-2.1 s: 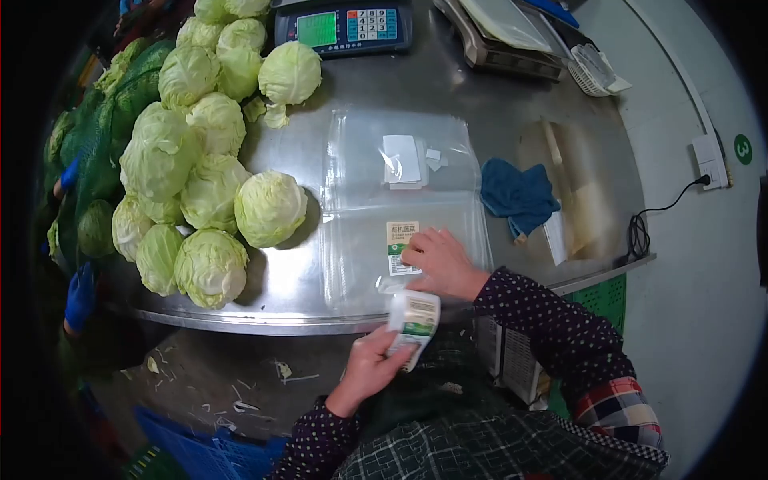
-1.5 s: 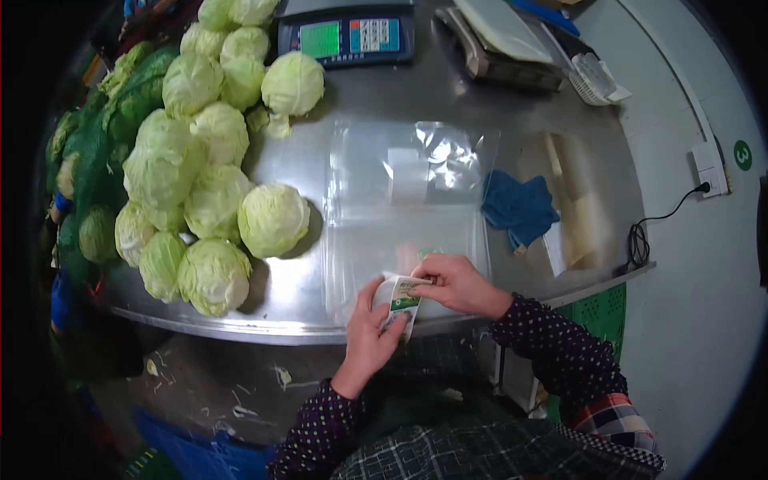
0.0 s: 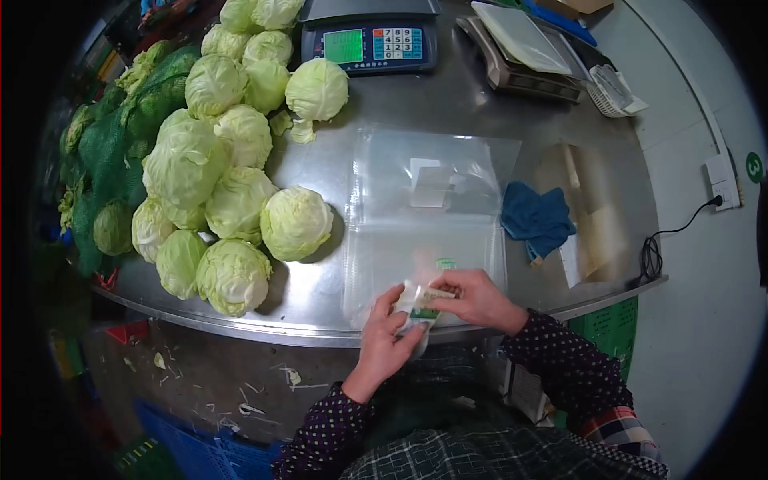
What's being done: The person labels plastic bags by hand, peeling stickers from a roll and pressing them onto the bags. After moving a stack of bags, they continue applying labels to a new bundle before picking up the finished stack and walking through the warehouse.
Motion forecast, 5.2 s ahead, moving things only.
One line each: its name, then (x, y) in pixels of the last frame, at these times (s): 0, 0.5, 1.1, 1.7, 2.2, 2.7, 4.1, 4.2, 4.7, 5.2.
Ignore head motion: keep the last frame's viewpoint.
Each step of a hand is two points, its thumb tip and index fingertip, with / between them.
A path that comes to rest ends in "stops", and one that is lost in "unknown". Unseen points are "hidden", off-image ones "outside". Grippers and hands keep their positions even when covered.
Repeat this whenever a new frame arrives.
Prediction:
strip of printed labels: (418, 316) (423, 346) (422, 306) (417, 328) (437, 346) (424, 304) (460, 336) (466, 337) (446, 295) (431, 296)
green and white sticker: (427, 302) (415, 264) (430, 173) (424, 182) (424, 182) hidden hidden hidden hidden hidden
green and white sticker: hidden hidden hidden (423, 294) (419, 268) (431, 185) hidden hidden hidden hidden
green and white sticker: hidden hidden hidden hidden hidden hidden (415, 268) (414, 266) (414, 263) (422, 183)
left hand: (420, 321)/(415, 311) (424, 362)/(422, 356) (422, 326)/(418, 317) (419, 336)/(414, 337) (429, 367)/(427, 360) (420, 324)/(417, 319) (454, 363)/(447, 355) (456, 366)/(450, 358) (441, 315)/(439, 301) (430, 313)/(431, 299)
right hand: (431, 305)/(428, 293) (416, 265)/(421, 241) (464, 185)/(465, 178) (437, 292)/(435, 278) (422, 304)/(424, 284) (463, 192)/(465, 182) (423, 300)/(430, 292) (423, 291)/(428, 287) (429, 279)/(436, 278) (441, 246)/(440, 223)

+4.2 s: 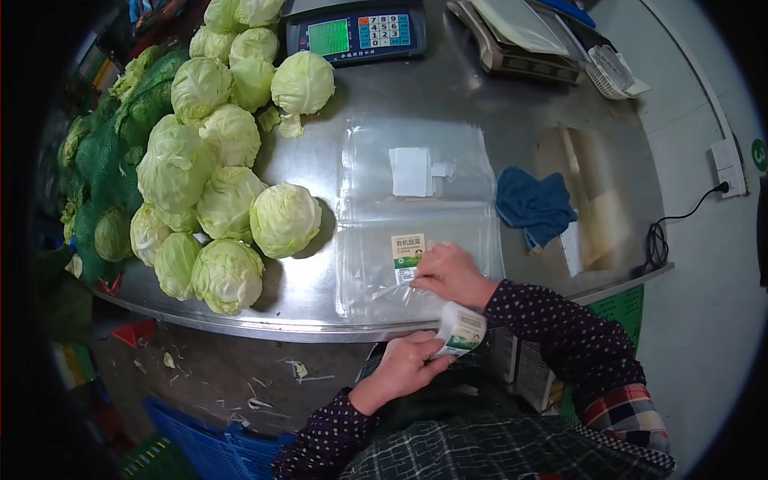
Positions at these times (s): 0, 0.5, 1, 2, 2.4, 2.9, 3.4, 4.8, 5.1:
strip of printed labels: (460, 331) (438, 288) (424, 289) (416, 296) (416, 305) (416, 306) (417, 306) (424, 307) (424, 306)
stack of labeled clear bags: (415, 168) (415, 168) (415, 168) (421, 162) (429, 148) (424, 153) (440, 126) (424, 161) (433, 149)
thin stack of clear bags: (396, 271) (396, 271) (396, 271) (446, 259) stops
green and white sticker: (408, 258) (408, 255) (412, 173) stops
left hand: (449, 362)/(443, 353) (433, 309)/(431, 295) (423, 307)/(424, 292) (423, 252)/(416, 241) (420, 259)/(420, 256) (422, 257)/(420, 258) (424, 261)/(420, 259) (426, 260)/(424, 256) (430, 257)/(426, 255)
right hand: (415, 284)/(422, 280) (422, 271)/(429, 270) (434, 237)/(432, 213) (451, 158)/(449, 146) (464, 155)/(466, 151) (465, 163)/(466, 157) (485, 142)/(478, 127) (466, 152)/(462, 147) (486, 160)/(486, 146)

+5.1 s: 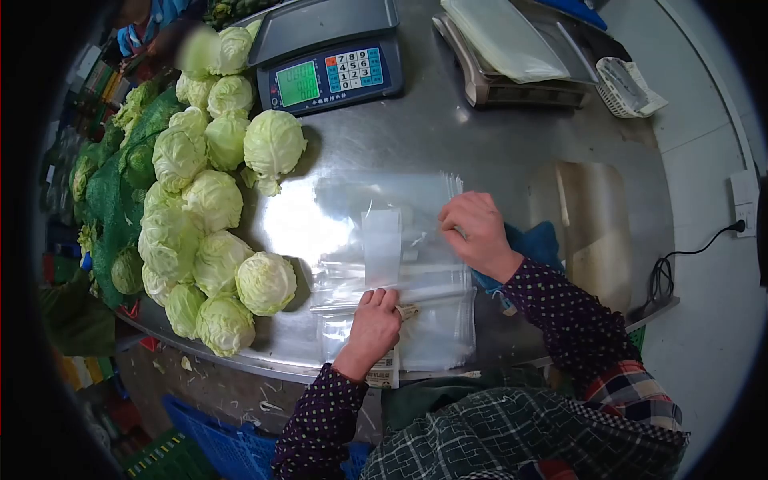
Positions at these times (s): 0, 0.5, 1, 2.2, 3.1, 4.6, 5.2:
strip of printed labels: (385, 366) (389, 365) (397, 377) (417, 422) (403, 416) (409, 304) (404, 309)
stack of labeled clear bags: (389, 228) (387, 228) (385, 231) (389, 315) (366, 326) (585, 68) (583, 70)
thin stack of clear bags: (410, 326) (411, 326) (400, 351) (391, 388) (401, 389) (418, 311) (420, 318)
thick stack of clear bags: (504, 38) (504, 38) (504, 38) (504, 38) (504, 38) (494, 38) (496, 24)
left hand: (394, 321)/(391, 319) (394, 319)/(394, 314) (390, 372)/(386, 366) (400, 430)/(396, 421) (396, 421)/(405, 407) (407, 307)/(413, 295) (403, 303)/(403, 288)
right hand: (448, 235)/(446, 222) (416, 214)/(416, 174) (419, 206)/(410, 199) (432, 344)/(429, 341) (416, 316)/(400, 300) (527, 45)/(541, 39) (523, 31)/(531, 24)

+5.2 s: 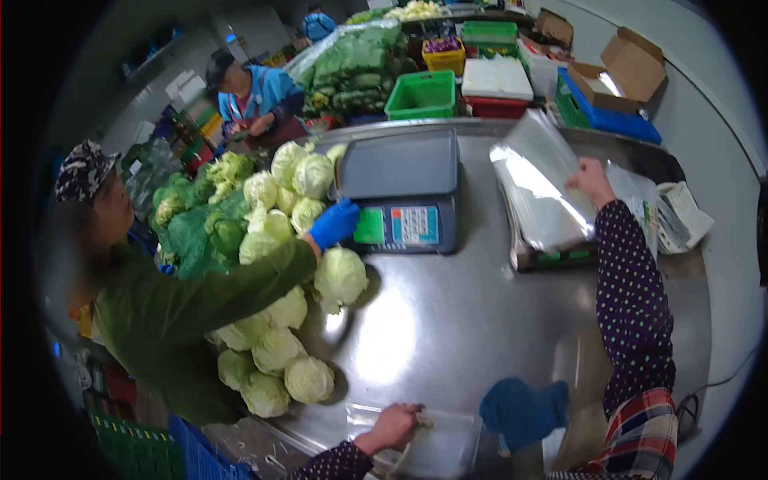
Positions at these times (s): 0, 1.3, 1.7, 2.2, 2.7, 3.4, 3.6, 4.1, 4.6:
strip of printed labels: (414, 430) outside (283, 474) (318, 474) (354, 466) (376, 452) (373, 450) (372, 450) (367, 474)
thin stack of clear bags: (426, 439) (407, 440) (407, 440) (406, 438) (392, 433) (413, 405) stops
thick stack of clear bags: (544, 180) (579, 429) (550, 459) stops
left hand: (414, 425)/(418, 414) outside outside/(296, 477) (321, 463)/(314, 466) (361, 459)/(351, 456) (386, 425)/(379, 419) (386, 425)/(382, 419) (384, 424)/(381, 419) (378, 466)/(376, 461)
right hand: (567, 186)/(576, 177) (596, 439)/(602, 432) outside/(445, 467) (422, 470)/(425, 463) (418, 434)/(417, 421) (427, 435)/(416, 408) stops

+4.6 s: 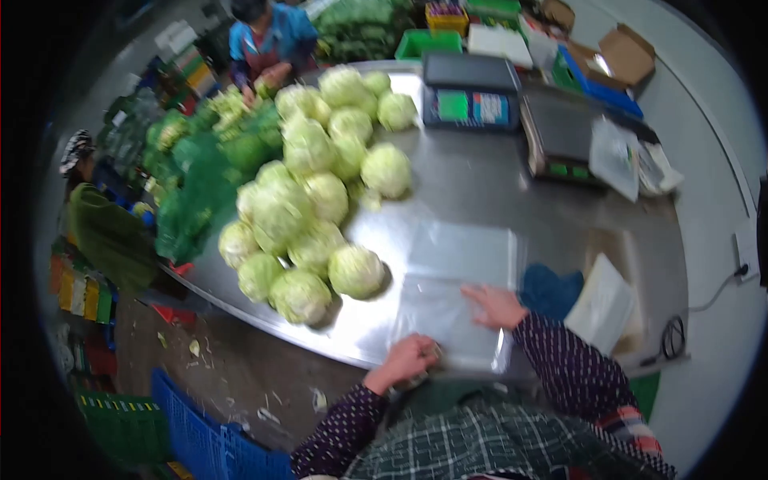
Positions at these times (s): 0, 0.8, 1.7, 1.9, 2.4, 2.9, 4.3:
strip of printed labels: (420, 372) (433, 365) (432, 365) (433, 363) (407, 338) (411, 339) (484, 373)
thin stack of clear bags: (456, 292) (458, 295) (457, 291) (458, 291) (465, 289) (502, 291) (502, 291)
thick stack of clear bags: (601, 304) (601, 304) (601, 304) (601, 304) (601, 304) (611, 313) (566, 323)
left hand: (433, 359)/(429, 355) (437, 361)/(432, 359) (437, 361)/(432, 357) (437, 360)/(432, 356) (416, 313)/(411, 308) (410, 331)/(410, 327) (500, 312)/(518, 299)
right hand: (474, 323)/(465, 289) (503, 221)/(506, 222) (464, 297)/(461, 277) (459, 296)/(459, 278) (462, 291)/(466, 282) (595, 297)/(602, 292) (586, 377)/(593, 345)

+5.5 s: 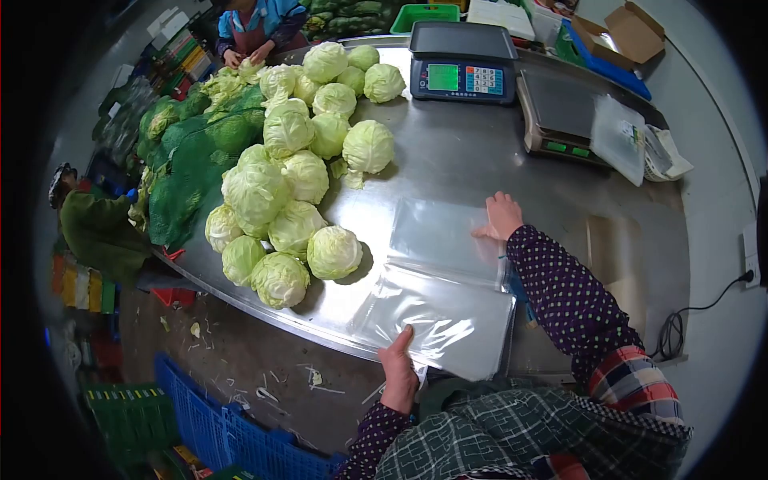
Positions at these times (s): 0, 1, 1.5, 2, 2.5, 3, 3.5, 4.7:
strip of printed labels: (419, 378) (427, 373) (426, 371) (376, 392) (330, 380) (351, 371) (347, 385) (378, 358)
thin stack of clear bags: (446, 242) (444, 353) hidden hidden hidden hidden hidden hidden
green and white sticker: hidden hidden hidden hidden hidden (353, 365) (349, 382) (433, 287)
left hand: (411, 328)/(402, 320) (410, 327)/(409, 326) (411, 331)/(406, 328) (360, 372)/(355, 375) (308, 357)/(307, 357) (340, 352)/(336, 341) (351, 381)/(344, 373) (378, 380)/(382, 368)
right hand: (476, 236)/(490, 206) (463, 347)/(447, 336) (433, 298)/(438, 287) (437, 299)/(432, 278) (421, 358)/(403, 334) (349, 361)/(347, 340) (351, 387)/(347, 376) (453, 265)/(458, 254)

